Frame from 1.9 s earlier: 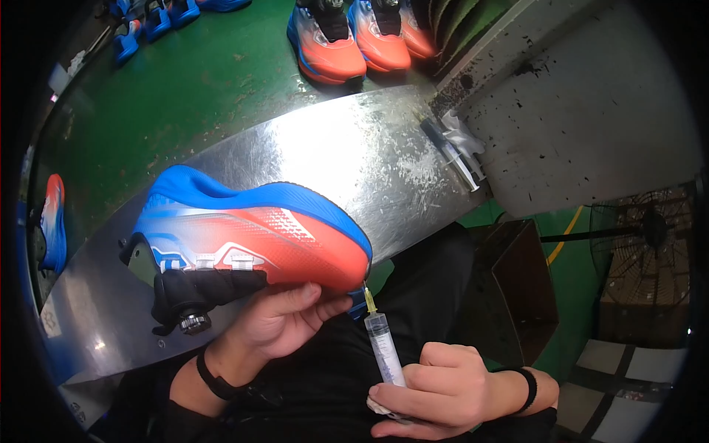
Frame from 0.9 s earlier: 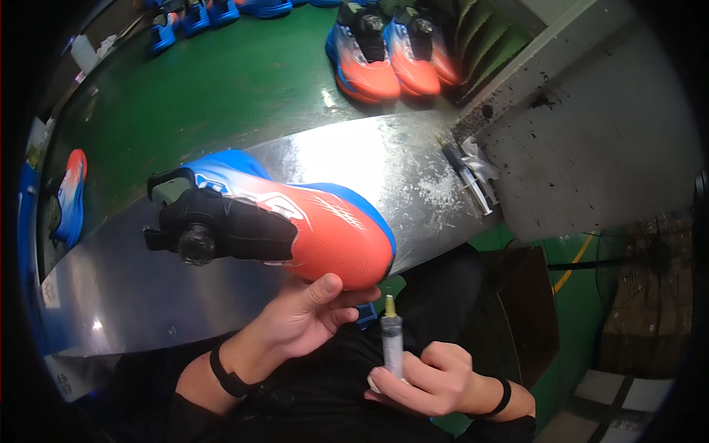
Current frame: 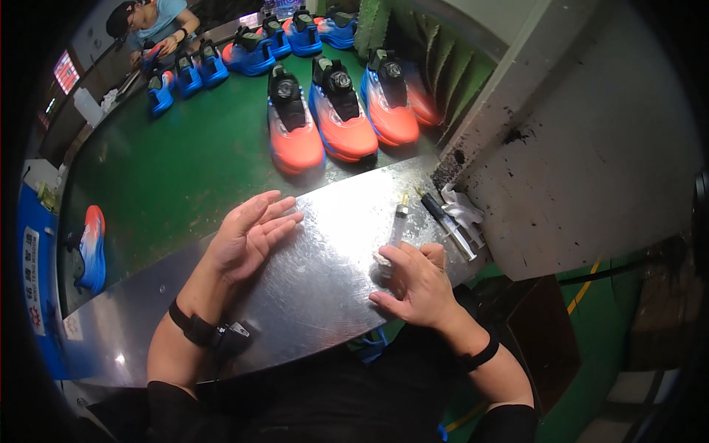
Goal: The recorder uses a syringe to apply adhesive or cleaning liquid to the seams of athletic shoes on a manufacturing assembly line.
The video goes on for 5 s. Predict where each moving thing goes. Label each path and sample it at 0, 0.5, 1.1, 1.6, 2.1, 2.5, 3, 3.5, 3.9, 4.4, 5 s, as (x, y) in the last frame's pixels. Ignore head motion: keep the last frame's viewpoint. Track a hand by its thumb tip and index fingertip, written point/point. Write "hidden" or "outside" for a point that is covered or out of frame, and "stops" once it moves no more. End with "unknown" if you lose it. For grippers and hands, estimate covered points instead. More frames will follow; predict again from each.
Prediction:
syringe with yellow needle tip: (395, 233) (409, 231) (410, 227) (407, 228) (407, 235) (420, 261) (423, 285) (366, 315) (256, 371) (202, 387) (208, 366)
orange and blue athletic shoe: (90, 249) (90, 249) (98, 245) (104, 248) (225, 283) (230, 289) (223, 290) (240, 309) (259, 330) (260, 340) (255, 335)
left hand: (256, 196)/(277, 194) (102, 281)/(112, 281) (78, 283)/(85, 287) (96, 249)/(104, 260) (244, 363)/(254, 377) (151, 258)/(160, 265) (180, 229)/(186, 214) (177, 286)/(200, 234) (199, 341)/(189, 267) (205, 368)/(179, 289) (201, 355)/(178, 279)
right hand: (377, 299)/(382, 253) (384, 291)/(394, 250) (385, 287)/(397, 246) (385, 286)/(394, 246) (389, 283)/(394, 247) (403, 311)/(411, 280) (417, 318)/(422, 283) (391, 385)/(375, 332) outside/(280, 407) outside/(218, 428) outside/(238, 405)

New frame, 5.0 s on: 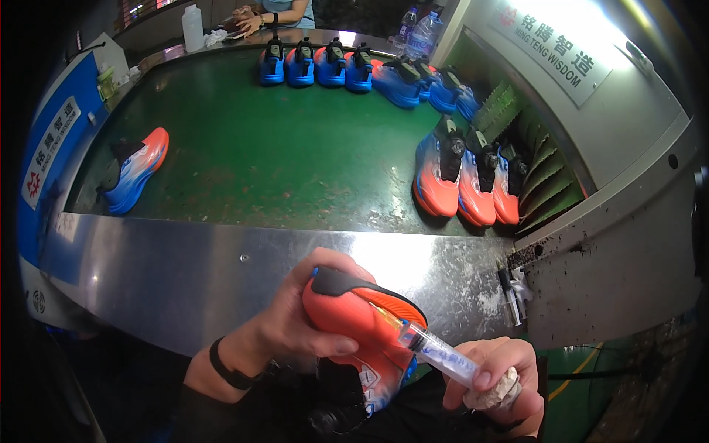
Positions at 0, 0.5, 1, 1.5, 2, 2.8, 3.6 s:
syringe with yellow needle tip: (445, 358) (448, 351) (431, 371) (429, 388) (420, 375) (401, 372) (456, 422)
orange and blue athletic shoe: (361, 341) (350, 328) (344, 316) (322, 316) (294, 323) (321, 340) (360, 330)
left hand: (355, 351)/(352, 270) (340, 316)/(337, 244) (327, 276)/(339, 236) (286, 233)/(296, 217) (246, 270)/(248, 253) (273, 399)/(282, 364) (379, 397)/(399, 374)
right hand: (547, 403)/(474, 385) (519, 402)/(463, 379) (474, 418)/(441, 390) (462, 429)/(439, 407) (434, 425)/(427, 398) (402, 421)/(400, 395) outside

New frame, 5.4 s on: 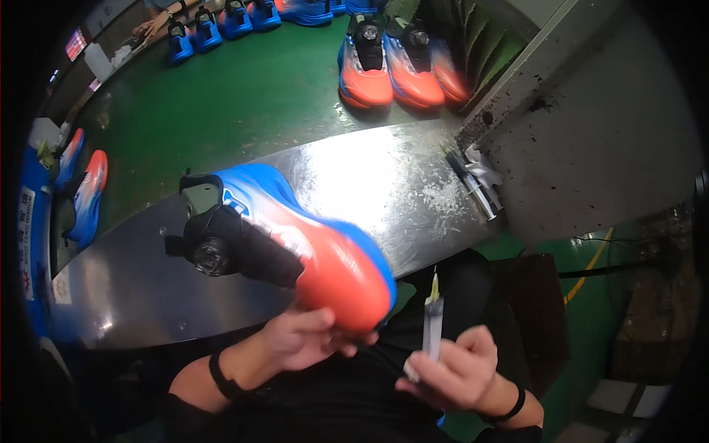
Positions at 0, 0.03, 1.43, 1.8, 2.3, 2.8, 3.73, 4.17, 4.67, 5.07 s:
syringe with yellow needle tip: (432, 328) (432, 315) (376, 215) (378, 214) (374, 212) (392, 218) (438, 253) (404, 248) (264, 309) (202, 302)
orange and blue athletic shoe: (286, 246) (280, 252) (349, 82) stops
orange and blue athletic shoe: (86, 199) (86, 199) (86, 199) (92, 191) (83, 193) (241, 217) (252, 223) (245, 242) (246, 274) (256, 278)
left hand: (320, 313)/(358, 292) (306, 327)/(349, 303) (72, 249)/(83, 251) (71, 240)/(79, 244) (89, 206)/(99, 219) (285, 298)/(299, 312) (212, 162)/(214, 156) (198, 196)/(224, 155) (205, 281)/(200, 193) (214, 308)/(193, 213)
right hand: (407, 373)/(413, 356) (411, 364)/(417, 345) (357, 281)/(363, 236) (354, 277)/(362, 233) (359, 272)/(362, 232) (385, 266)/(387, 234) (427, 290)/(433, 256) (425, 325)/(420, 264) outside/(302, 371) outside/(227, 372)

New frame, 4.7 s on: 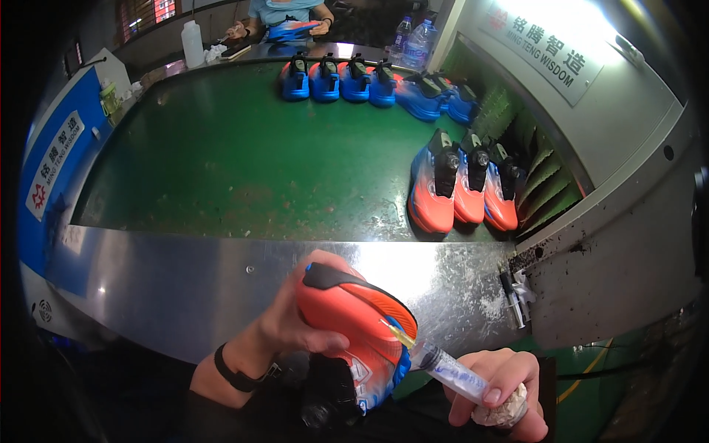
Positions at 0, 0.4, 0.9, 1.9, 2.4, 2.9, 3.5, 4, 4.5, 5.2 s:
syringe with yellow needle tip: (456, 375) (428, 372) (415, 368) (434, 357) (419, 380) (419, 393) (413, 385) (390, 368) (384, 375) (432, 418)
orange and blue athletic shoe: (354, 341) (360, 346) (358, 346) (339, 328) (330, 320) (313, 320) (296, 326) (285, 324) (322, 337) (336, 334)
left hand: (345, 347)/(345, 271) (351, 368)/(348, 291) (351, 373)/(347, 292) (331, 321)/(331, 253) (317, 281)/(333, 251) (289, 239)/(299, 228) (252, 256)/(269, 255) (216, 331)/(223, 310) (284, 408)/(293, 368) (345, 409)/(369, 377)
right hand: (543, 433)/(490, 399) (522, 438)/(463, 405) (497, 430)/(447, 402) (505, 404)/(454, 386) (463, 425)/(431, 401) (454, 436)/(431, 415) (434, 432)/(424, 408) (395, 419)/(393, 392) (390, 425)/(387, 399) outside

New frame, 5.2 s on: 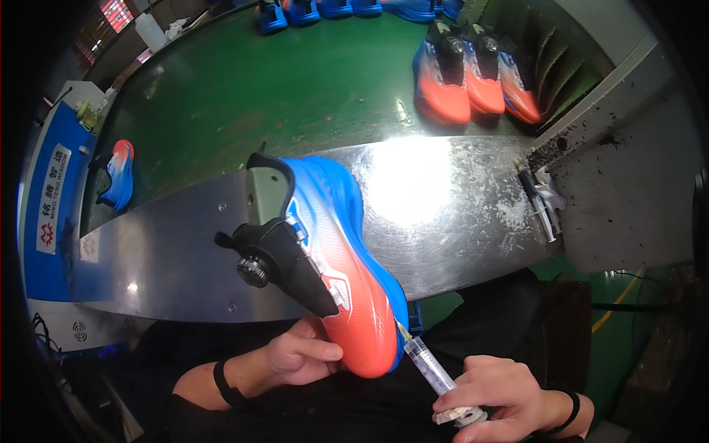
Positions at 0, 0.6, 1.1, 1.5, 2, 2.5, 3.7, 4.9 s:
syringe with yellow needle tip: (433, 371) (477, 374) (457, 361) (446, 355) (450, 366) (480, 289) (392, 244) (482, 279)
orange and blue athletic shoe: (321, 264) (352, 253) (361, 241) (361, 230) (354, 232) (291, 274) (303, 287) (295, 290)
left hand: (334, 356)/(364, 312) (388, 321)/(410, 302) (409, 293)/(428, 273) (405, 288)/(428, 269) (393, 297)/(418, 279) (262, 367)/(289, 330) (266, 384)/(288, 332) (260, 385)/(287, 343)
right hand: outside/(444, 418) outside/(476, 413) (436, 408)/(445, 391) (435, 384)/(439, 375) (436, 396)/(440, 388) (458, 355)/(473, 316) (358, 320)/(376, 274) (479, 343)/(484, 293)

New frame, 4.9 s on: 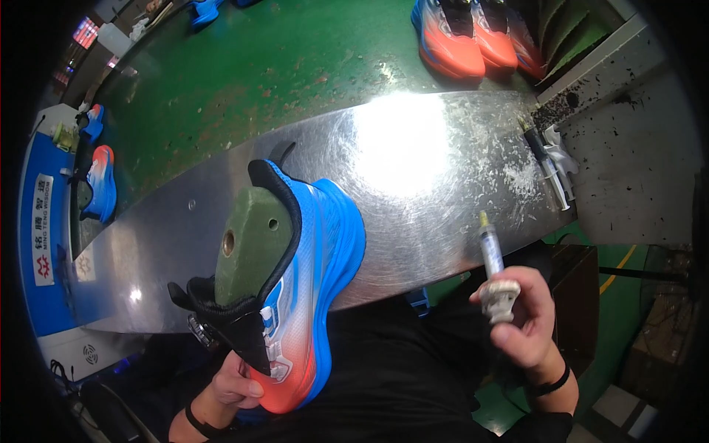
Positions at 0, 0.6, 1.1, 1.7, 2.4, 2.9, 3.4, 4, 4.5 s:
syringe with yellow needle tip: (493, 260) (388, 296) (381, 295) (376, 321) (384, 330) (368, 206) (399, 198) (467, 200) (479, 194)
orange and blue athletic shoe: (282, 282) (284, 282) (283, 283) (283, 284) (282, 283) (277, 284) (278, 285) (300, 271) (429, 26)
left hand: (257, 392)/(280, 341) (259, 393)/(281, 340) (258, 394)/(278, 341) (258, 395)/(279, 340) (258, 393)/(281, 341) (259, 393)/(282, 344) (255, 391)/(281, 341) (255, 380)/(276, 315) (372, 89)/(376, 94)
right hand: (492, 335)/(495, 275) (408, 397)/(394, 338) (398, 398)/(386, 338) (395, 408)/(382, 363) (400, 417)/(390, 371) (362, 305)/(360, 245) (374, 289)/(385, 223) (448, 271)/(459, 228) (464, 247)/(476, 219)

